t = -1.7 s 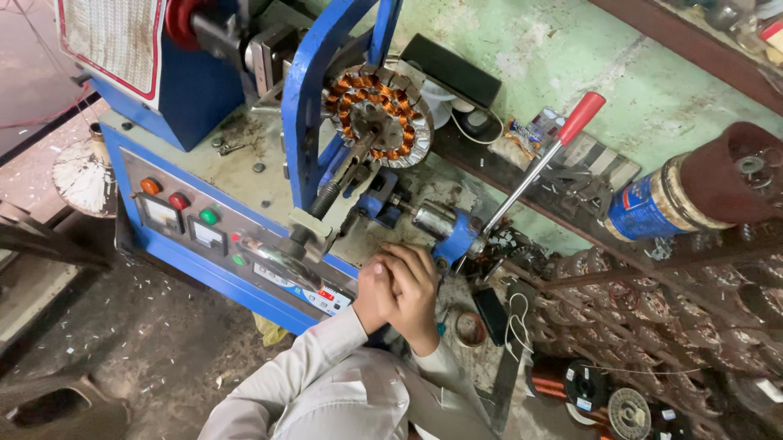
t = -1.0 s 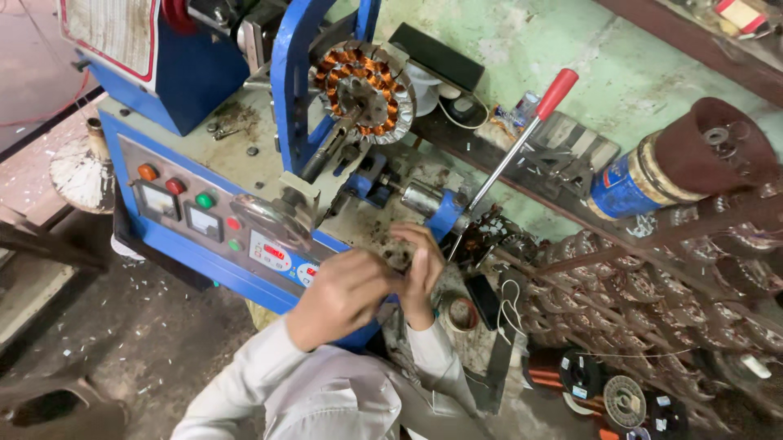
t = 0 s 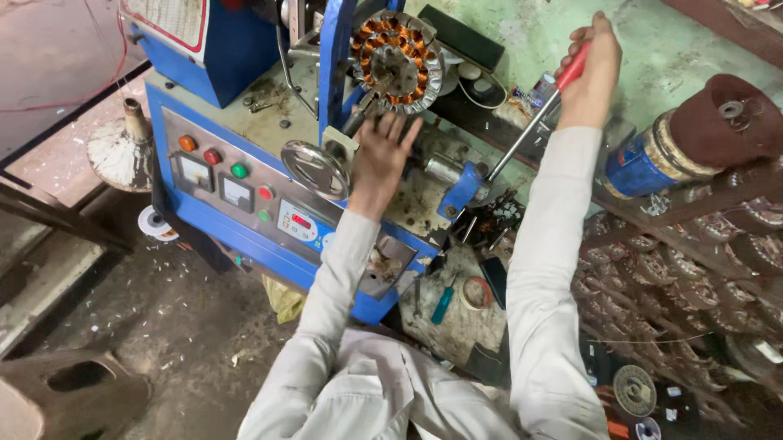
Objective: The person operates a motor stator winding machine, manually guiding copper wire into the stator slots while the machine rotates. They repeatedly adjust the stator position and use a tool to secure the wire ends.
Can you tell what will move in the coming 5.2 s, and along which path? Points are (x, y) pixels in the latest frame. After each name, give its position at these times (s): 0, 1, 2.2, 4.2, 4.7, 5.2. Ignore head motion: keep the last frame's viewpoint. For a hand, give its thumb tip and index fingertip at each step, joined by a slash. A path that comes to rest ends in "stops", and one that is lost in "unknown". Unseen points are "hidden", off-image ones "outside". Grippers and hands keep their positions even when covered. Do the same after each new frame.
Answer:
copper-wound motor stator: (395, 64) (408, 78) (402, 65) hidden hidden hidden
steel lever with red handle: (543, 112) (502, 212) (549, 123) (535, 101) stops
left hand: (356, 127)/(372, 103) (351, 72)/(362, 57) (356, 79)/(366, 67) (276, 252)/(268, 226) (287, 250)/(285, 220) (413, 198)/(427, 182)
right hand: (610, 5)/(583, 31) (545, 237)/(516, 247) (619, 25)/(602, 62) unknown

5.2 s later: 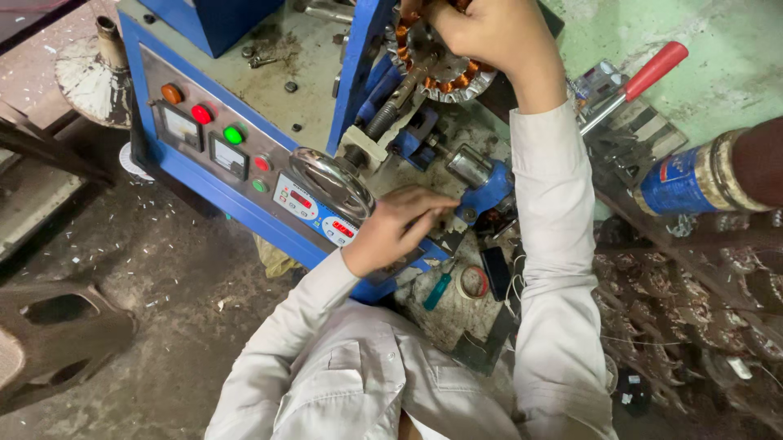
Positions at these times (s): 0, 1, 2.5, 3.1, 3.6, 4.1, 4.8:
copper-wound motor stator: hidden (447, 31) (422, 14) (424, 14) (426, 15) (420, 14) (423, 5)
left hand: (433, 213)/(452, 199) (443, 188)/(452, 176) (449, 209)/(441, 200) (450, 212)/(441, 198) (449, 214)/(442, 199) (450, 218)/(443, 200) (448, 222)/(439, 208)

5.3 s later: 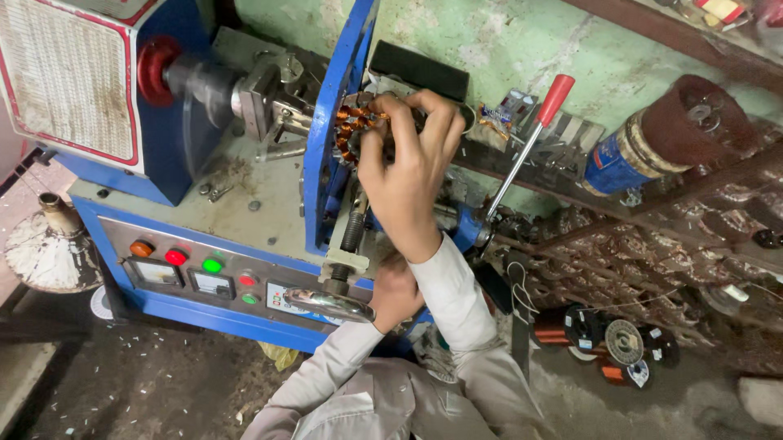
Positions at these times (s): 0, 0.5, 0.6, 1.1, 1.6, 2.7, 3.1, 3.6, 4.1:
copper-wound motor stator: (362, 130) (371, 133) (369, 132) (372, 132) (370, 131) (367, 126) (389, 132) (383, 133) (371, 125)
left hand: (440, 276)/(429, 259) (436, 275)/(429, 258) (437, 275)/(429, 259) (439, 281)/(430, 268) (439, 280)/(434, 262) (439, 269)/(434, 265) (438, 272)/(443, 259) stops
right hand: (381, 133)/(382, 104) (392, 132)/(391, 113) (389, 135)/(385, 112) (387, 128)/(390, 105) (387, 129)/(389, 104) (389, 115)/(391, 97) (395, 95)/(407, 89) (386, 99)/(397, 89) (391, 122)/(384, 100)

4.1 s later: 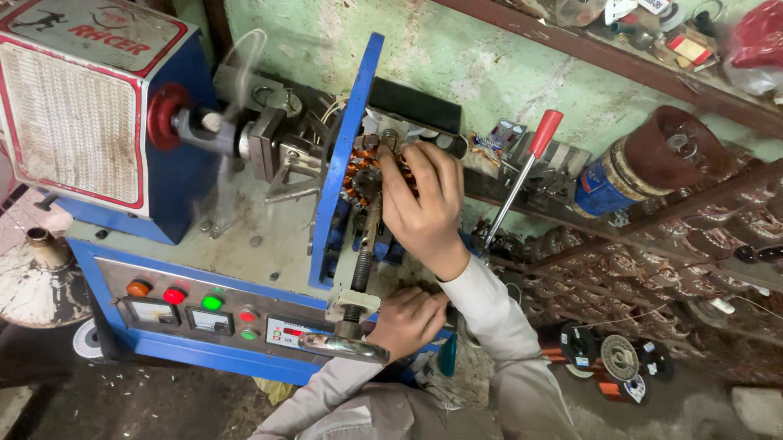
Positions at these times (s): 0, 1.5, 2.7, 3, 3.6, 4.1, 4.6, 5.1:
copper-wound motor stator: (369, 171) (362, 173) (364, 176) (370, 181) (381, 183) stops
left hand: (441, 306)/(445, 296) (440, 308)/(445, 299) (443, 311)/(446, 301) (442, 311)/(446, 301) (438, 311)/(438, 301) (441, 329)/(435, 316) stops
right hand: (390, 168)/(384, 151) (378, 176)/(379, 157) (390, 174)/(391, 163) (398, 179)/(399, 167) (449, 254)/(457, 262) (424, 325)/(425, 310) stops

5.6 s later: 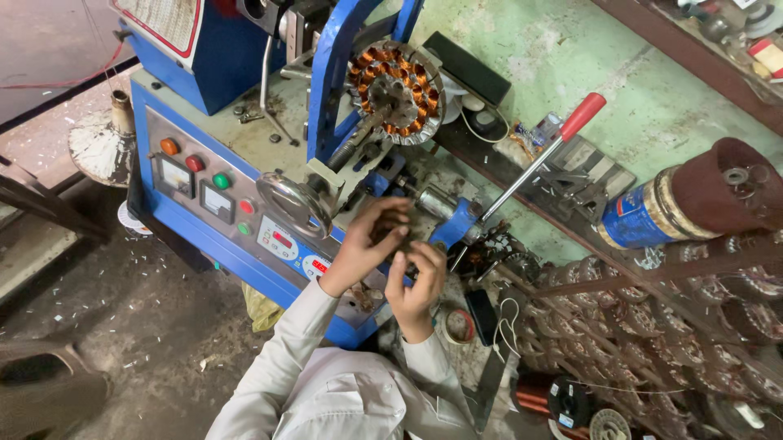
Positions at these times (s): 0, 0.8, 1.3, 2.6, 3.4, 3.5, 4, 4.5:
copper-wound motor stator: (395, 92) (395, 92) (395, 92) (386, 87) (409, 98) stops
steel lever with red handle: (542, 158) (542, 158) (542, 158) (539, 207) (502, 251) (510, 243) (550, 180) (548, 162)
left hand: (401, 233)/(403, 202) (118, 111)/(208, 90) (150, 114)/(196, 71) (425, 129)/(341, 88) (432, 152)/(377, 75) (431, 150)/(373, 72) (431, 145)/(366, 72) (431, 152)/(368, 82)
right hand: (402, 251)/(412, 253) (451, 236)/(450, 240) (477, 242)/(471, 246) (632, 189)/(573, 218) (579, 307)/(532, 306) (591, 276)/(545, 284) (646, 121)/(604, 162) (600, 53)/(599, 87)

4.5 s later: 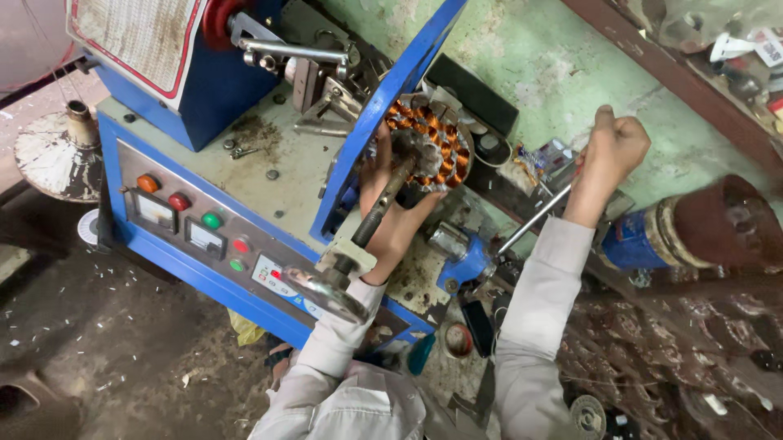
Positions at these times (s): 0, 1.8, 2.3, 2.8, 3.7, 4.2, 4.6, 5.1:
copper-wound motor stator: (425, 144) hidden hidden (415, 157) (419, 149) (410, 144) (410, 144) (392, 137)
left hand: (442, 201)/(381, 131) (362, 314)/(364, 296) (245, 272)/(249, 270) (261, 279)/(251, 278) (437, 273)/(436, 265) stops

